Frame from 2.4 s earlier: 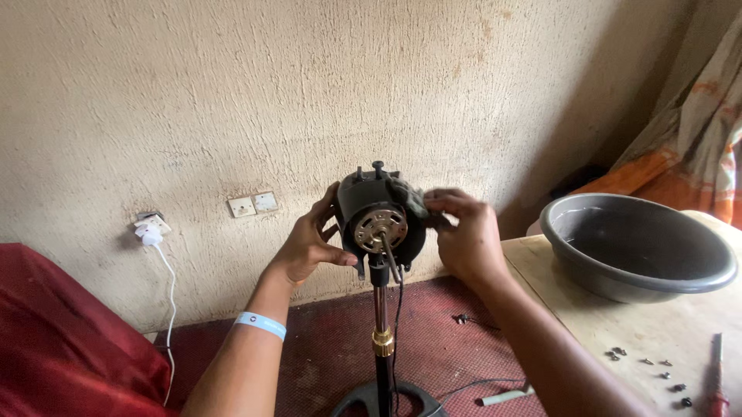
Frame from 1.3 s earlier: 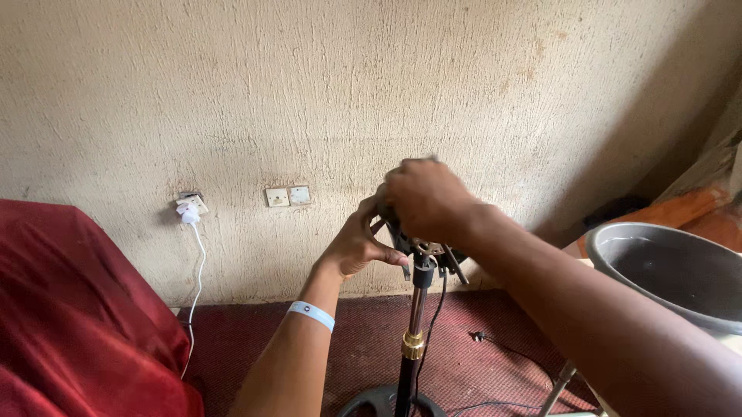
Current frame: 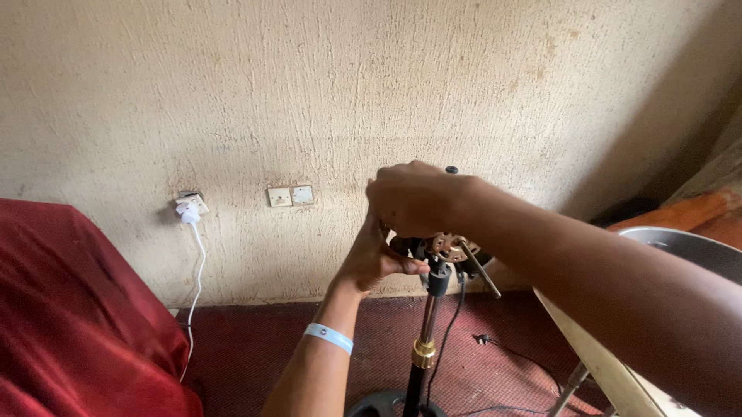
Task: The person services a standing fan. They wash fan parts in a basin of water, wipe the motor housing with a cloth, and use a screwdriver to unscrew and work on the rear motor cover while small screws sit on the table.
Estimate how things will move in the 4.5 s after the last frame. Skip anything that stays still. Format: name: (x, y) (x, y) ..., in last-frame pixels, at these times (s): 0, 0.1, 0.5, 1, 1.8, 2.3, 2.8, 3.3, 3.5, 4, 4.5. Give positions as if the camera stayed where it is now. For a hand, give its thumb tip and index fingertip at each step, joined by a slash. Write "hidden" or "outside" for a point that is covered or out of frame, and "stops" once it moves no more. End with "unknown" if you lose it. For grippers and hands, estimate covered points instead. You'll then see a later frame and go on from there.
dark green cloth: (402, 244) (407, 238) (462, 162) hidden hidden (452, 156) (590, 186) (586, 155) (563, 156) (557, 176) (488, 274)
black standing fan with motor housing: (443, 241) (449, 232) (468, 202) (515, 178) (464, 192) (462, 185) (547, 178) (561, 202) (532, 194) (513, 200) (475, 213)
left hand: (426, 270)/(390, 188) (429, 265)/(369, 169) (449, 249)/(426, 166) (499, 215)/(473, 144) (438, 233)/(425, 157) (435, 225)/(422, 151) (535, 171)/(496, 131) (605, 175)/(541, 149) (571, 167)/(512, 119) (544, 172)/(495, 115) (510, 181)/(461, 129)
right hand: (390, 215)/(409, 222) (406, 207)/(415, 221) (496, 169)/(488, 163) (483, 121)/(495, 140) (430, 142)/(440, 150) (480, 153)/(461, 149) (601, 157)/(585, 160) (610, 169)/(592, 154) (577, 161)/(564, 153) (574, 195)/(558, 178) (510, 239)/(485, 238)

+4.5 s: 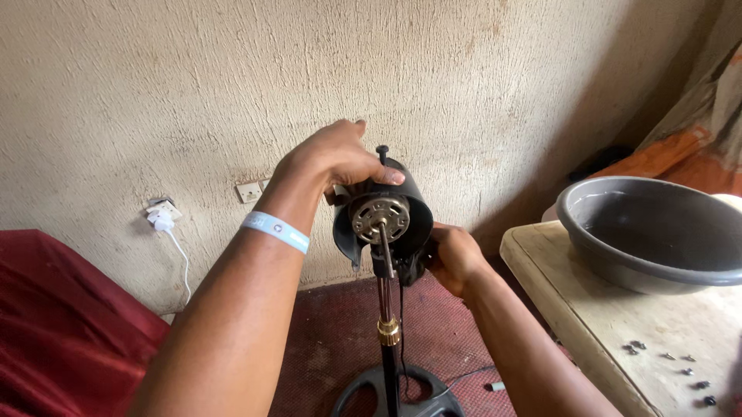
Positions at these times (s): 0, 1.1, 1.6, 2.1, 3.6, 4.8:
dark green cloth: (414, 265) (375, 287) (376, 282) hidden (371, 239) (321, 186)
black standing fan with motor housing: (381, 213) (342, 254) (347, 254) (354, 240) (350, 210) (356, 225)
left hand: (404, 180)/(360, 126) (330, 240)/(286, 189) (330, 248)/(281, 185) (343, 228)/(291, 198) (251, 244)/(265, 151) (258, 282)/(256, 171)
right hand: (432, 228)/(409, 230) (357, 272)/(353, 257) (338, 233)/(335, 220) (380, 214)/(374, 217) (356, 234)/(359, 188) (319, 199)/(299, 178)

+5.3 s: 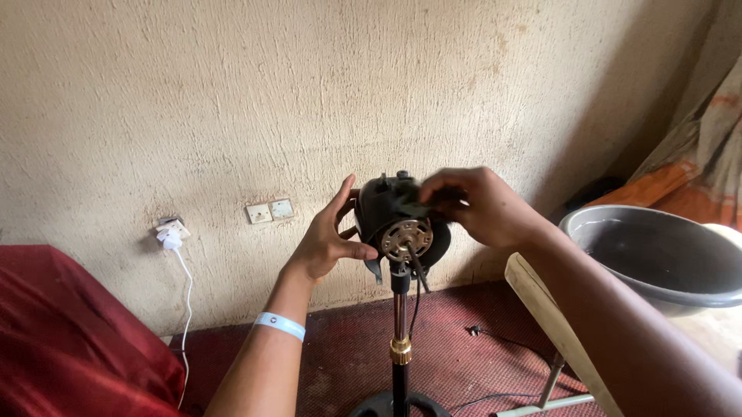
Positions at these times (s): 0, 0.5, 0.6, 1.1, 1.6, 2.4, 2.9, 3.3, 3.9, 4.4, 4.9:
dark green cloth: (412, 200) (558, 238) (600, 229) outside (736, 259) hidden hidden hidden hidden hidden hidden
black perforated motor cover plate: hidden hidden hidden outside outside outside outside outside outside outside (594, 211)
black standing fan with motor housing: (401, 228) (459, 192) stops
left hand: (375, 257)/(354, 178) (435, 201)/(395, 140) (488, 180)/(449, 113) outside (725, 240)/(720, 233) outside outside outside outside outside (563, 206)/(551, 178)
right hand: (436, 211)/(422, 199) (565, 221)/(551, 210) (611, 215)/(598, 202) outside (733, 225)/(731, 223) outside outside outside outside outside (682, 213)/(668, 197)

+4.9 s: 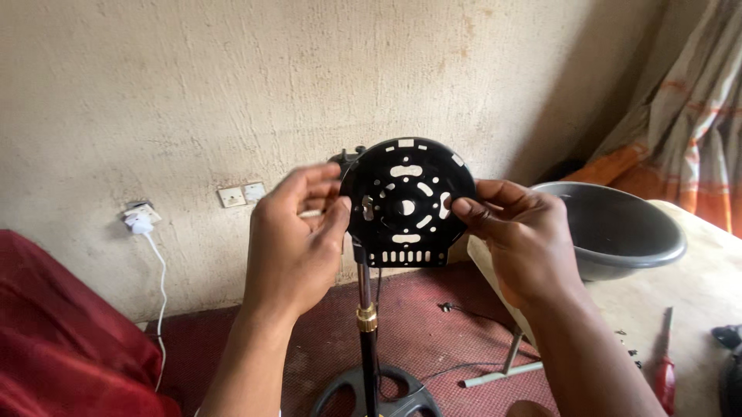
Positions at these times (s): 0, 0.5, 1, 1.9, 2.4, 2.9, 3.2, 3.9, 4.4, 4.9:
black perforated motor cover plate: (407, 205) (360, 247) (349, 250) (347, 239) (355, 236) (351, 231) (351, 227) (353, 226) (356, 224) (358, 219)
black standing fan with motor housing: (351, 174) (351, 174) (351, 174) (351, 174) (351, 174) (351, 174) (351, 174) (351, 174) (351, 174) (352, 189)
left hand: (344, 201)/(340, 174) (298, 258)/(303, 241) (289, 261)/(295, 248) (296, 233)/(302, 221) (307, 243)/(308, 230) (303, 238)/(301, 229) (305, 235)/(303, 230) (322, 242)/(300, 209) (314, 216)/(315, 178) (328, 206)/(329, 176)
right hand: (458, 205)/(452, 190) (402, 241)/(391, 232) (385, 247)/(380, 237) (377, 236)/(383, 223) (384, 233)/(392, 215) (381, 227)/(386, 215) (378, 222)/(386, 211) (377, 226)/(384, 209) (376, 212)/(382, 176) (375, 199)/(370, 177)

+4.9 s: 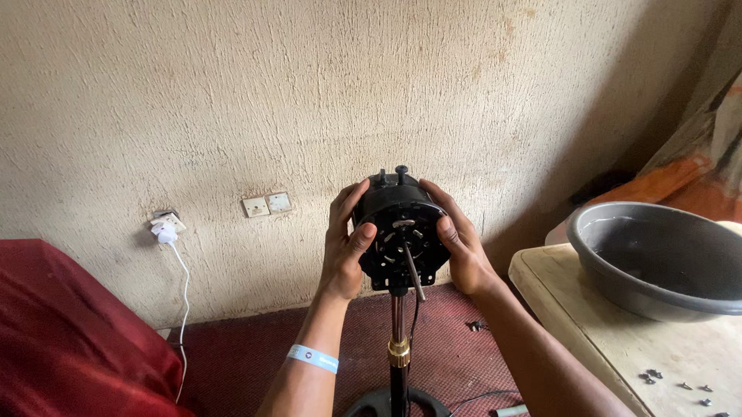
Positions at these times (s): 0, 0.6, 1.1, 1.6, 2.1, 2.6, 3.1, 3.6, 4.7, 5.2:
black perforated motor cover plate: (403, 243) (406, 240) (407, 248) (410, 260) stops
small screw: hidden hidden hidden hidden hidden hidden hidden hidden (635, 329) (538, 327)
left hand: (367, 230)/(367, 183) (376, 226)/(368, 181) (376, 256)/(354, 201) (397, 265)/(390, 246) outside (712, 377)/(729, 367) (680, 396)/(685, 392) (698, 403)/(693, 404) (623, 325)/(630, 321) (524, 327)/(538, 327)
right hand: (440, 220)/(425, 184) (442, 216)/(428, 183) (453, 249)/(446, 193) (517, 236)/(487, 226) outside outside (733, 394)/(720, 377) outside/(732, 381) (648, 337)/(644, 318) (549, 342)/(545, 317)

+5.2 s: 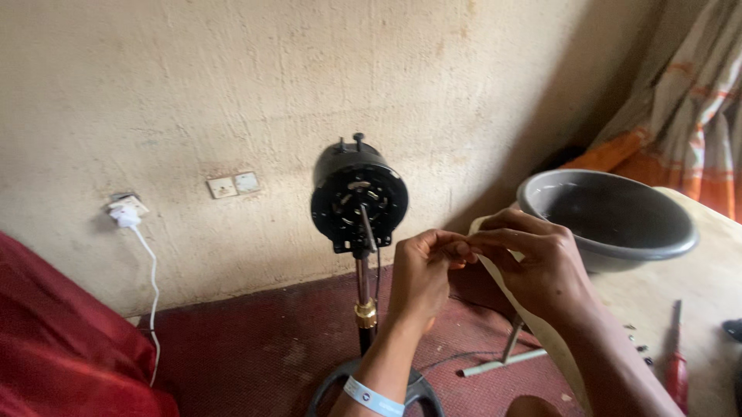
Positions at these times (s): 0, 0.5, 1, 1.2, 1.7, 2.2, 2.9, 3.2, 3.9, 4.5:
black perforated motor cover plate: (359, 206) (359, 206) (359, 206) (359, 206) (362, 194) (366, 192) (364, 193) (366, 192) stops
small screw: (470, 246) (449, 226) (419, 217) (401, 201) (398, 197) (398, 192) (396, 188) (398, 187) (402, 181) (403, 181)
left hand: (460, 250)/(471, 248) (443, 225)/(461, 233) (338, 204)/(349, 197) (320, 175)/(295, 138) (348, 186)/(331, 134) (351, 183)/(340, 142) (348, 180)/(337, 141) (351, 181)/(333, 140) (353, 180)/(337, 137) (354, 181)/(339, 136)
right hand: (476, 254)/(472, 233) (464, 226)/(464, 216) (435, 212)/(435, 209) (408, 206)/(407, 198) (413, 202)/(407, 190) (409, 197)/(408, 189) (406, 191)/(405, 184) (408, 190)/(407, 182) (413, 184)/(411, 177) (413, 182)/(414, 177)

